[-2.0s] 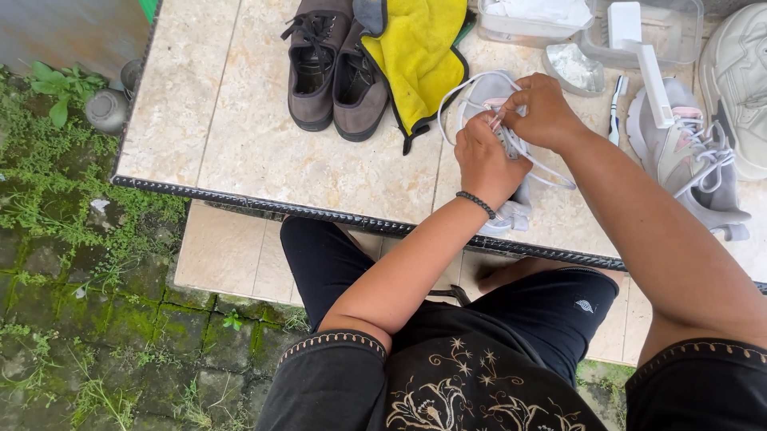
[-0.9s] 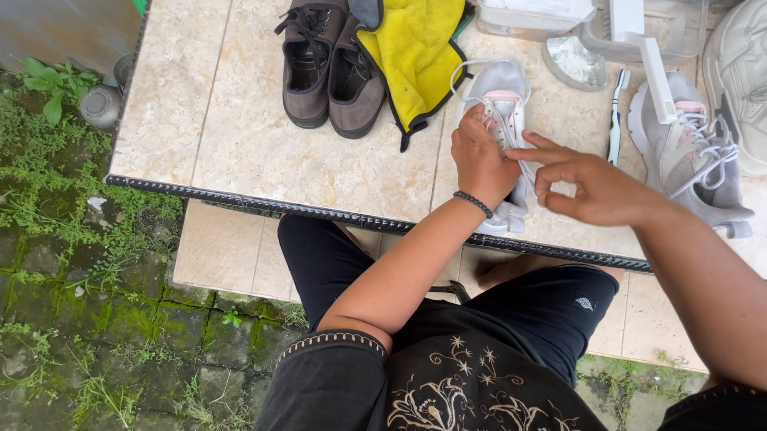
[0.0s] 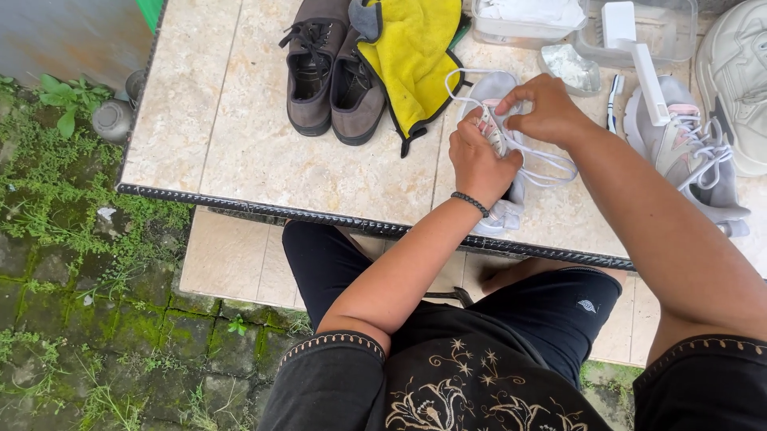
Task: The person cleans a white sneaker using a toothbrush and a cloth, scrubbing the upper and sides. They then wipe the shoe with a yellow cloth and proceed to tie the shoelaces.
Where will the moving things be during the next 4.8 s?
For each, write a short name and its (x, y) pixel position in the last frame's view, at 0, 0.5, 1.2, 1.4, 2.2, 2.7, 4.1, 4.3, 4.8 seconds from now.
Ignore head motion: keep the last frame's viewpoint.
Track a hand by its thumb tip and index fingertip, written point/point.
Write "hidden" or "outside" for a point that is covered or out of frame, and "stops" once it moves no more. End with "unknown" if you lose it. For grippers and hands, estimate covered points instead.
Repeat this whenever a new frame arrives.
right hand: (505, 125)/(498, 113) (492, 127)/(490, 124) (515, 140)/(516, 156) (521, 142)/(519, 152) (504, 79)/(511, 75) (531, 107)/(533, 102) (512, 132)/(505, 114) (510, 106)/(506, 106) (527, 102)/(515, 118)

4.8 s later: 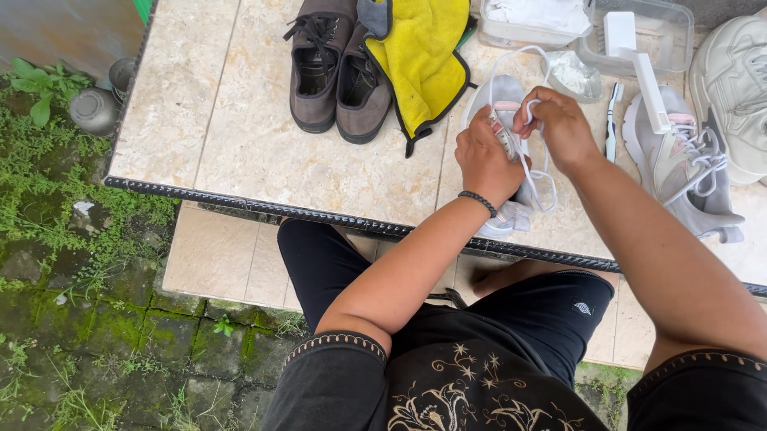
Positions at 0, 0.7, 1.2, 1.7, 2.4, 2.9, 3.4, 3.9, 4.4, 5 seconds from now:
white shoelace: (521, 126) (523, 160) (519, 145) (524, 156) (527, 153) (529, 156) (522, 154) (529, 161) (527, 165) (550, 158)
left hand: (522, 163)/(490, 114) (510, 158)/(485, 112) (512, 160)/(486, 115) (512, 161)/(488, 118) (514, 160)/(484, 120) (515, 160)/(486, 118) (521, 158)/(487, 117) (516, 158)/(484, 115) (515, 161)/(484, 117) (529, 143)/(483, 114)
right hand: (534, 105)/(522, 121) (547, 192)/(529, 209) (501, 128)/(515, 139) (511, 146)/(513, 157) (510, 140)/(518, 125) (518, 145)/(507, 128) (516, 127)/(510, 135) (527, 137)/(527, 129) (514, 136)/(517, 143) (547, 110)/(552, 106)

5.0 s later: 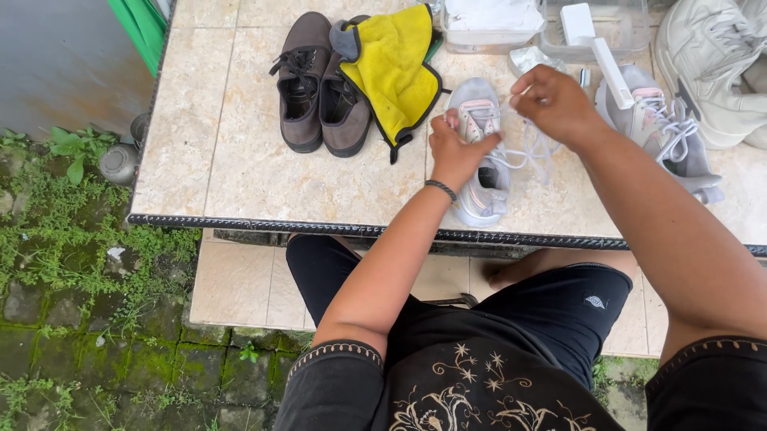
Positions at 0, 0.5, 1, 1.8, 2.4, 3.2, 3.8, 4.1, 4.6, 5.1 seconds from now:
white shoelace: (521, 144) (498, 90) (446, 82) (490, 108) (490, 111) (473, 101) (484, 118) (484, 119) (477, 126) (482, 128)
left hand: (497, 131)/(454, 113) (444, 1)/(466, 10) unknown
right hand: (510, 100)/(514, 95) (477, 139)/(484, 145) (528, 91)/(532, 98) (494, 87)/(490, 71) (557, 40)/(572, 4) (550, 110)/(544, 101) (489, 116)/(487, 101) (492, 102)/(494, 100) (483, 113)/(483, 111) (488, 119)/(489, 117)

